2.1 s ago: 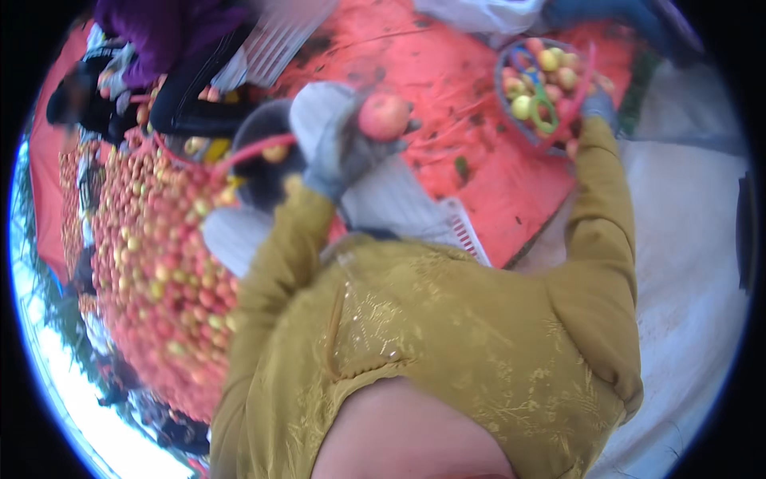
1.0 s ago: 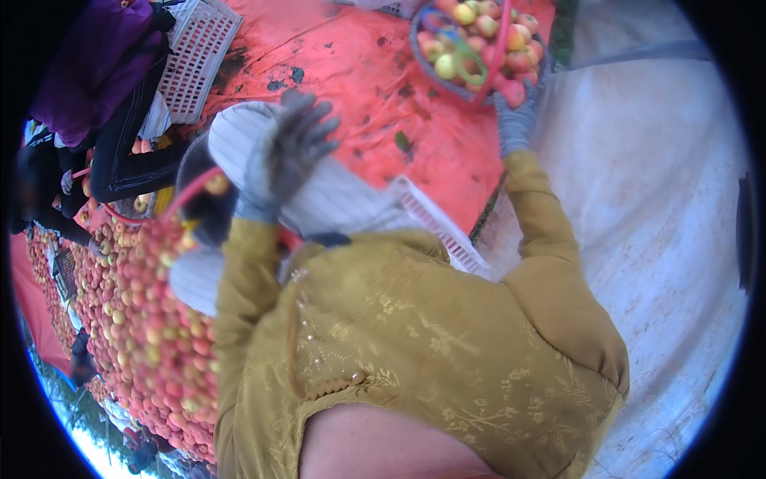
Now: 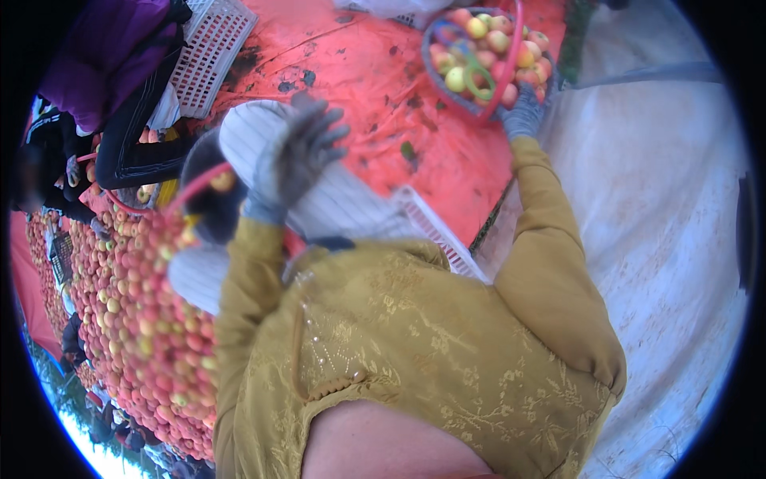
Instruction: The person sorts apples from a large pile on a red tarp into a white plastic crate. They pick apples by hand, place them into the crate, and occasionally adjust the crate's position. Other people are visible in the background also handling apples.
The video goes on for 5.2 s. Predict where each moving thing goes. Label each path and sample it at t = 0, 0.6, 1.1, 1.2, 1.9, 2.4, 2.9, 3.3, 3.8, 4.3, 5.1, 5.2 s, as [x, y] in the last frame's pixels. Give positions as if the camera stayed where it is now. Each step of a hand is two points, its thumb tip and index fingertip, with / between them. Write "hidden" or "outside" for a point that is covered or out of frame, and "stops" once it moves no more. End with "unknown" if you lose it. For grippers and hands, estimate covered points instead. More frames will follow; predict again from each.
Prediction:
red apple: hidden hidden hidden hidden [264, 317] [264, 317] [261, 312] [214, 314] [201, 312] [224, 309] [202, 320] [200, 318]
yellow-red apple: hidden hidden hidden hidden [305, 291] [305, 291] [305, 291] [305, 291] [273, 308] [237, 327] [182, 331] [179, 325]
left hand: [283, 122]/[324, 105] [283, 124]/[325, 105] [266, 133]/[309, 110] [230, 148]/[272, 118] [268, 346]/[272, 340] [259, 315]/[267, 324] [254, 316]/[259, 310] [220, 323]/[222, 304] [307, 269]/[309, 281] [234, 334]/[236, 311] [221, 314]/[225, 313] [217, 308]/[220, 316]
right hand: [496, 103]/[524, 80] [494, 104]/[506, 83] [496, 98]/[512, 77] [493, 89]/[518, 76] [163, 244]/[156, 242] [192, 313]/[189, 312] [195, 315]/[195, 311] [201, 318]/[197, 314] [198, 316]/[197, 318] [215, 325]/[214, 313] [181, 322]/[189, 315] [177, 316]/[186, 312]

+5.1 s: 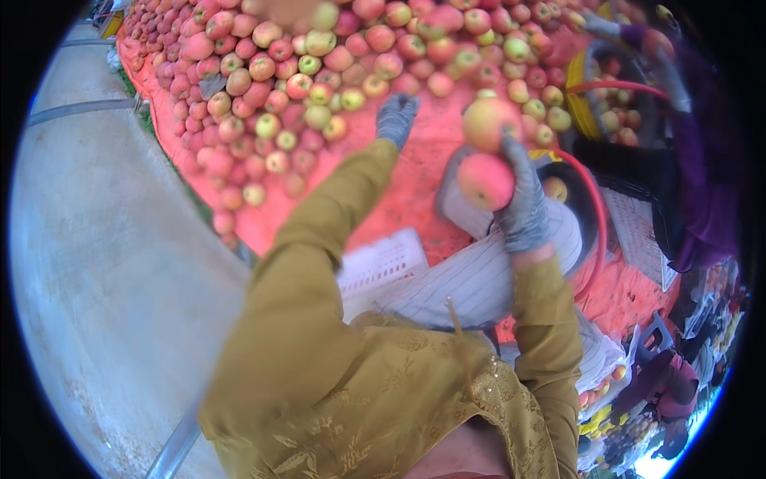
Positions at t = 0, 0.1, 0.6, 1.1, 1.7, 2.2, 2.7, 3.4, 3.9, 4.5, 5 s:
red apple: [485, 181] [490, 177] [482, 176] [499, 170] [569, 367] [574, 390] [578, 389] [571, 390] hidden hidden hidden
yellow-red apple: [491, 123] [501, 121] [490, 122] [522, 115] [618, 355] [601, 394] [584, 398] hidden hidden hidden hidden
yellow-red apple: hidden hidden [434, 27] [475, 37] [626, 203] [555, 208] [520, 211] stops
left hand: [416, 98]/[408, 96] [420, 85]/[400, 73] [452, 30]/[424, 13] [465, 11]/[513, 45] [662, 239]/[660, 271] [537, 208]/[527, 212] [519, 216]/[512, 225] [537, 232]/[524, 235] [576, 291]/[572, 282] [439, 138]/[438, 135] [504, 72]/[480, 66]
right hand: [509, 140]/[489, 130] [519, 138]/[498, 129] [511, 132]/[491, 128] [545, 132]/[507, 116] [614, 369]/[604, 324] [595, 401]/[600, 382] [585, 404]/[586, 390] [603, 372]/[607, 371] [641, 342]/[642, 330] [632, 246]/[622, 223] [615, 216]/[601, 200]

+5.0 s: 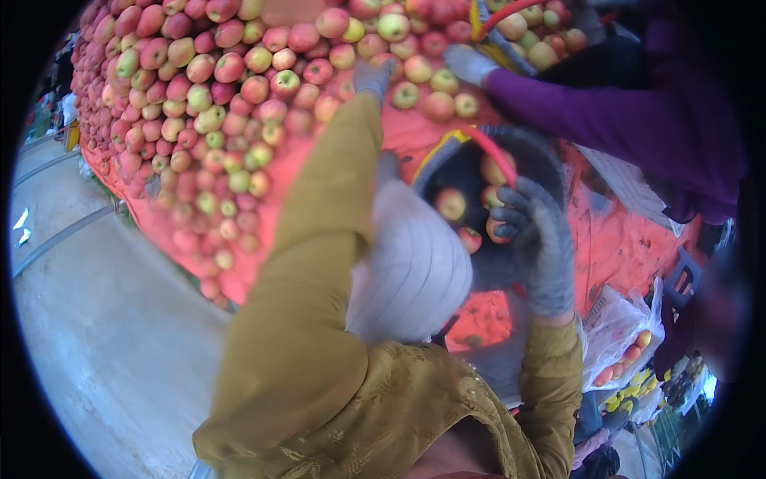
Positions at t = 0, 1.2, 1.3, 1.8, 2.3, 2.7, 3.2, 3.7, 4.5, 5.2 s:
orange-red apple: [439, 105] [439, 105] [448, 109] [440, 130] [485, 208] [476, 223] [467, 234] [469, 248] [470, 248] [477, 306]
red apple: hidden hidden hidden [332, 109] [332, 109] [335, 101] [443, 162] [460, 190] [467, 185] [494, 262]
red-yellow striped apple: hidden hidden hidden hidden [421, 70] [421, 70] [421, 70] [421, 70] [421, 68] [465, 109]
left hand: [391, 57]/[370, 62] [446, 120]/[447, 94] [449, 120]/[439, 97] [412, 126]/[434, 120] [398, 122]/[391, 105] [348, 116]/[329, 89] [435, 197]/[437, 126] [441, 213]/[468, 156] [448, 94]/[460, 68] [425, 56]/[502, 108]
right hand: [542, 202]/[521, 182] [552, 211]/[529, 185] [549, 211]/[527, 186] [501, 196]/[506, 159] [527, 183]/[488, 167] [505, 186]/[477, 190] [475, 184]/[461, 175] [480, 201]/[461, 197] [481, 210]/[467, 197] [508, 256]/[486, 236]

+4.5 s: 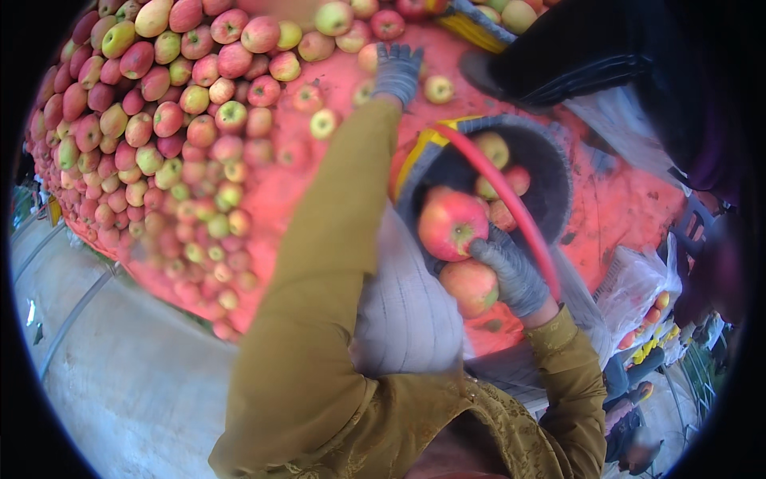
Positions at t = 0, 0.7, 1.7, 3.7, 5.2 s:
orange-red apple: [468, 287] [481, 338] [624, 336] [633, 349] hidden
red apple: [452, 224] [492, 340] [639, 358] hidden hidden
red-yellow striped apple: [373, 57] [430, 175] [626, 375] [660, 331] hidden
left hand: [412, 79]/[419, 47] [342, 114]/[487, 144] [636, 358]/[624, 354] [632, 337]/[624, 339] [292, 137]/[295, 142]
right hand: [474, 243]/[456, 220] [511, 304]/[484, 277] [638, 351]/[633, 343] [651, 312]/[656, 318] [478, 247]/[473, 215]

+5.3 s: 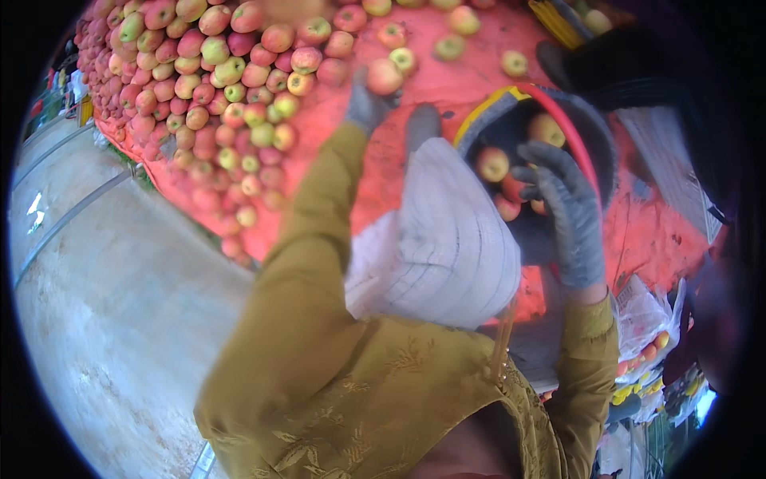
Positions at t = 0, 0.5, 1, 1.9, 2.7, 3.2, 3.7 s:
red apple: [383, 77] [528, 166] [533, 168] [686, 186] [689, 181] [701, 203] [691, 189]
green and red apple: [333, 72] [333, 72] [344, 76] [666, 261] [659, 220] [659, 186] [659, 163]
left hand: [362, 67]/[392, 72] [395, 74]/[396, 72] [333, 64]/[337, 61] [671, 262]/[673, 198] [671, 205]/[671, 181] [665, 116]/[674, 154] [656, 111]/[661, 137]
right hand: [542, 173]/[534, 150] [550, 154]/[530, 143] [556, 167]/[519, 160] [701, 211]/[679, 158] [701, 204]/[682, 161] [711, 235]/[693, 168] [709, 224]/[679, 158]

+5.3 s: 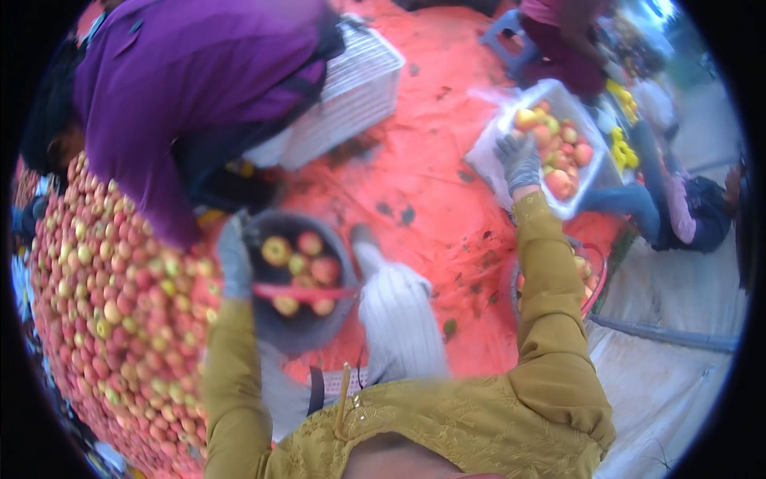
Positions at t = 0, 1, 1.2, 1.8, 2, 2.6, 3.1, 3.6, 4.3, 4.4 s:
large red apple: hidden [181, 286] [184, 264] [188, 272] [199, 281] [232, 301] [242, 306] [245, 310] [247, 307] [244, 304]
orange-yellow apple: hidden hidden hidden hidden [188, 300] [215, 302] [231, 303] [232, 293] [234, 285] [231, 281]
left hand: [249, 213]/[259, 203] [201, 280]/[182, 286] [196, 261]/[176, 265] [183, 282]/[191, 267] [189, 292]/[204, 270] [224, 288]/[214, 290] [238, 303]/[220, 301] [219, 305]/[235, 288] [250, 282]/[246, 293] [250, 282]/[252, 290]
right hand: [548, 140]/[533, 137] [238, 277]/[244, 279] [235, 284]/[242, 285] [236, 280]/[242, 282] [230, 270]/[236, 271] [238, 268]/[235, 291] [249, 273]/[248, 292] [241, 286]/[245, 290] [246, 275]/[248, 292] [242, 272]/[243, 290]

